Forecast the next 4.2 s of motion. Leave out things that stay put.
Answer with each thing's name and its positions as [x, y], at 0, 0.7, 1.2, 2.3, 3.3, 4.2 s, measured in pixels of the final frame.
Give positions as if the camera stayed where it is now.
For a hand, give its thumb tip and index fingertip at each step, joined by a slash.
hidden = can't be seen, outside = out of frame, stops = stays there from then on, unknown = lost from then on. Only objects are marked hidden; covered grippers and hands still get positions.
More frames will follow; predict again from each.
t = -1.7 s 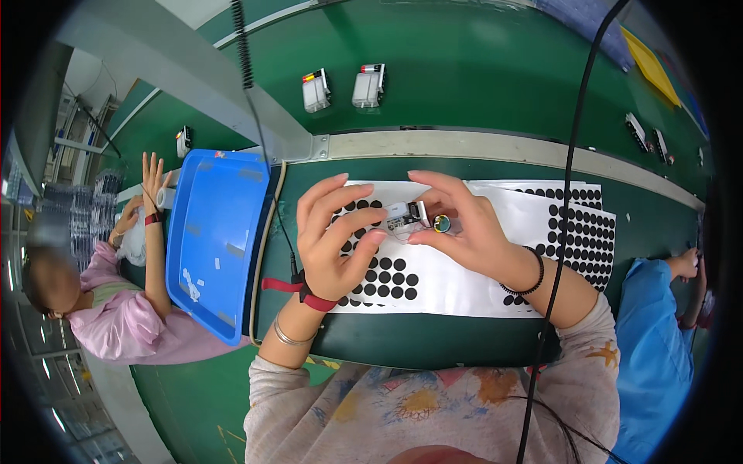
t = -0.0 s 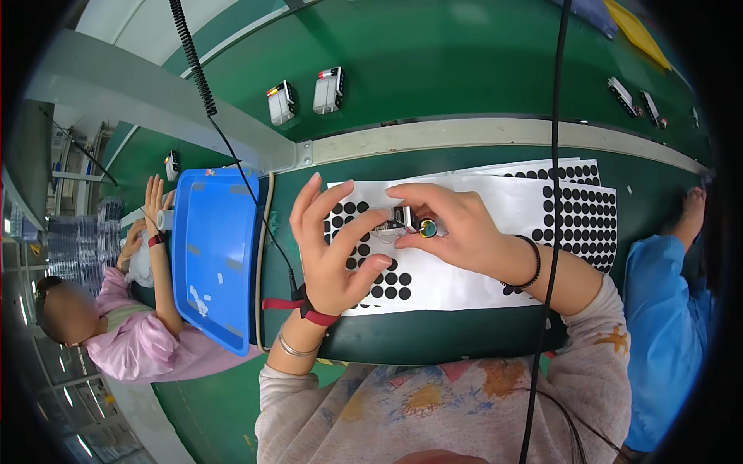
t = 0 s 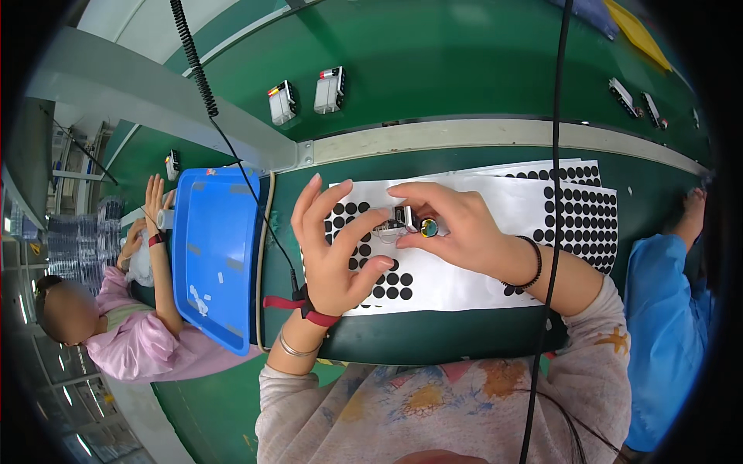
clear plastic device with red-tipped battery: [402, 220] [395, 226] [395, 229] [396, 222] [404, 198] [387, 238]
left hand: [397, 256]/[377, 216] [382, 259]/[356, 229] [383, 266]/[360, 234] [387, 246]/[367, 225] [358, 215]/[359, 199] [356, 213]/[356, 207]
right hand: [403, 247]/[393, 195] [402, 250]/[392, 197] [403, 251]/[393, 199] [405, 247]/[398, 193] [431, 197]/[431, 173] [419, 192]/[397, 202]

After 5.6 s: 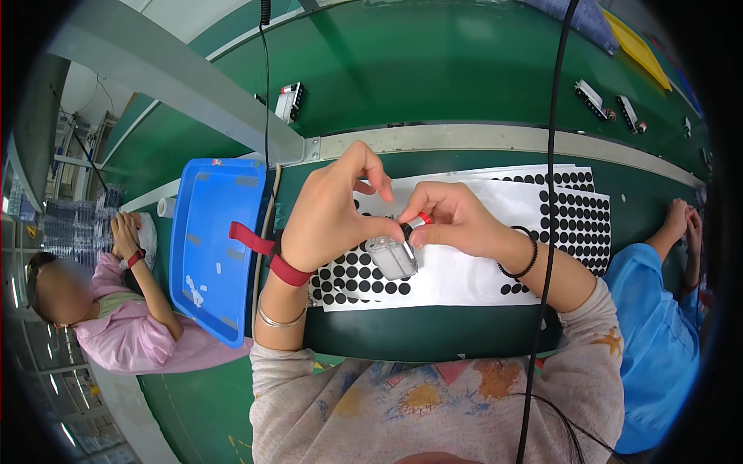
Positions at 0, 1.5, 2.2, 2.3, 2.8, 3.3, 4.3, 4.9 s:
clear plastic device with red-tipped battery: [392, 251] [402, 199] [416, 182] [411, 181] [414, 177] [418, 179] stops
left hand: [398, 227]/[377, 184] [397, 185]/[416, 174] [416, 195]/[400, 183] [410, 194]/[396, 177] [407, 196]/[388, 165] [410, 189]/[403, 162] [401, 183]/[392, 164] [417, 192]/[402, 171]
right hand: [413, 240]/[406, 224] [424, 208]/[432, 156] [420, 200]/[422, 160] [418, 201]/[418, 162] [420, 201]/[420, 155] [419, 202]/[428, 160] stops

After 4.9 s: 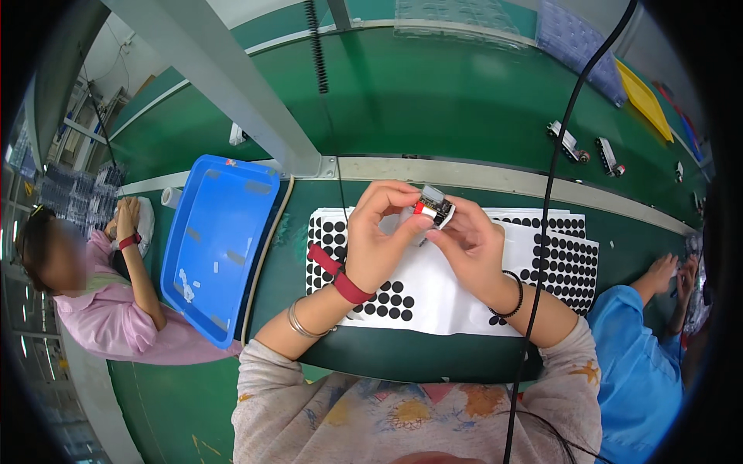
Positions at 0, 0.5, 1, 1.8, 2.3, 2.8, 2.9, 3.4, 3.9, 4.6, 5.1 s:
clear plastic device with red-tipped battery: [432, 211] [427, 223] [438, 180] [384, 124] stops
clear plastic device with red-tipped battery: [607, 155] [607, 155] [607, 155] [600, 159] [598, 151] [415, 240] [404, 249] [405, 218] [391, 223] [405, 236] [407, 238]
left hand: [427, 221]/[417, 201] [435, 234]/[434, 207] [417, 288]/[409, 215] [401, 312]/[411, 286] [394, 289]/[407, 272] [406, 285]/[409, 267] [405, 285]/[406, 268] [390, 288]/[401, 278] [379, 293]/[378, 285] [420, 229]/[414, 219] [427, 239]/[421, 212]
right hand: [428, 234]/[438, 197] [436, 240]/[444, 208] [463, 149]/[454, 151] [570, 126]/[579, 114] [565, 130]/[566, 132] [448, 209]/[440, 220] [438, 218]/[430, 228] [455, 200]/[441, 199] [444, 206]/[424, 209] [444, 211]/[420, 213] [441, 219]/[422, 223]

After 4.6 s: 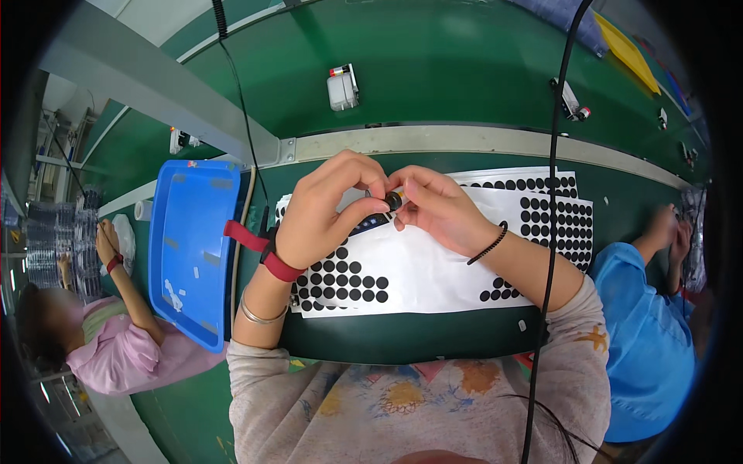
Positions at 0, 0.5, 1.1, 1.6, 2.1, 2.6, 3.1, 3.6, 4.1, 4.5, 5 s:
clear plastic device with red-tipped battery: [369, 215] [371, 217] [394, 248] [377, 206] [395, 235] [390, 212] [408, 194] [407, 192] [414, 197] [417, 209] [411, 212]
left hand: [384, 206]/[375, 195] [393, 215]/[383, 186] [399, 216]/[392, 182] [396, 223]/[389, 178] [378, 229]/[399, 207] [379, 214]/[392, 187] [402, 217]/[388, 178] [390, 194]/[377, 179] [389, 196]/[383, 181] [413, 221]/[417, 187] [403, 224]/[406, 190]
right hand: [410, 181]/[384, 187] [407, 190]/[387, 198] [426, 172]/[404, 153] [415, 208]/[411, 133] [396, 238]/[383, 184] [406, 228]/[393, 160] [400, 209]/[408, 190] [391, 214]/[398, 184] [401, 210]/[407, 171] [414, 221]/[411, 194] [410, 219]/[378, 191]

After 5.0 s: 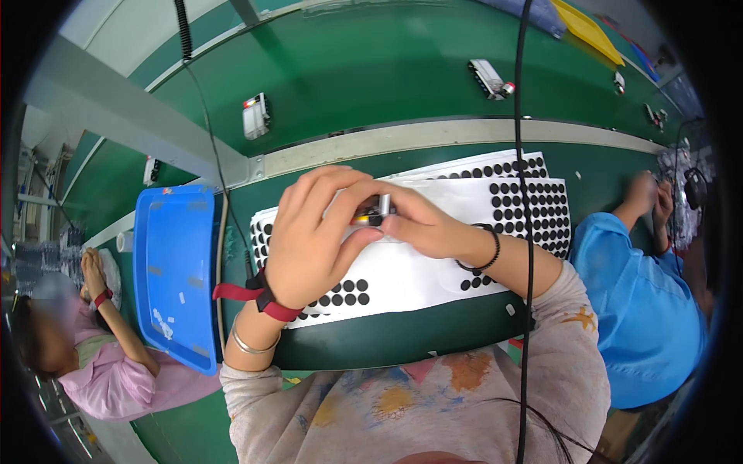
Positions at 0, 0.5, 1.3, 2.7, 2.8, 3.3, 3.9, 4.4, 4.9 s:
clear plastic device with red-tipped battery: [371, 211] [376, 223] [344, 91] stops
clear plastic device with red-tipped battery: [486, 78] [486, 78] [470, 76] [369, 242] [374, 246] [376, 254] [385, 252] [361, 225] [375, 215]
left hand: [372, 226]/[370, 191] [373, 237]/[362, 197] [359, 299]/[368, 290] [319, 228]/[311, 217] [352, 219]/[343, 203] [362, 221]/[353, 210] [386, 230]/[386, 193] [367, 199]/[333, 176] [367, 206]/[367, 174]
right hand: [378, 220]/[344, 196] [374, 204]/[341, 211] [471, 63]/[487, 54] [374, 185]/[345, 192] [374, 188]/[348, 191] [378, 198]/[355, 202] [393, 205]/[357, 202] [366, 227]/[343, 189] [364, 239]/[361, 187]

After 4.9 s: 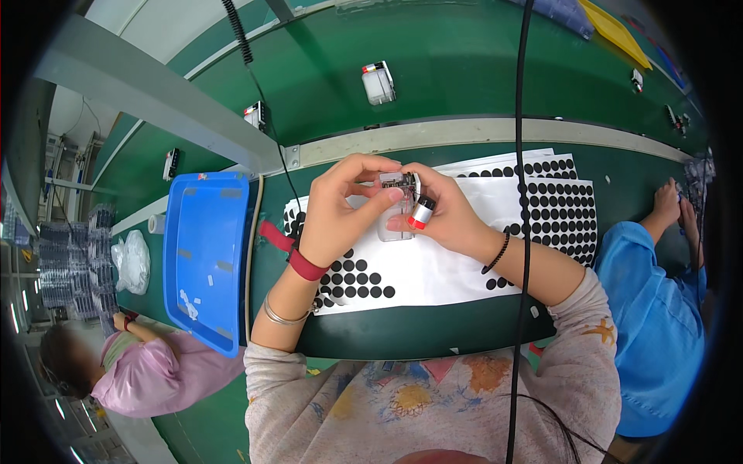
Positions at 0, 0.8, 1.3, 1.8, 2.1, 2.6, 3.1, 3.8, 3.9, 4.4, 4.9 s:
clear plastic device with red-tipped battery: [398, 204] [412, 188] [398, 193] [404, 179] [404, 181] [403, 187] [425, 186] [425, 204] [417, 202] [427, 75] [417, 77]
left hand: [392, 197]/[393, 165] [410, 209]/[394, 181] [384, 187]/[384, 167] [399, 194]/[387, 170] [394, 195]/[382, 175] [392, 197]/[379, 171] [396, 196]/[397, 189] [422, 206]/[414, 158] [401, 202]/[375, 152] [347, 274]/[325, 234] [392, 294]/[388, 251]
right hand: [388, 228]/[386, 178] [407, 188]/[401, 169] [392, 205]/[390, 167] [402, 196]/[401, 155] [397, 199]/[399, 158] [398, 210]/[400, 160] [409, 206]/[410, 157] [434, 181]/[411, 172] [426, 161]/[404, 166] [409, 50]/[414, 56] [397, 108]/[386, 87]

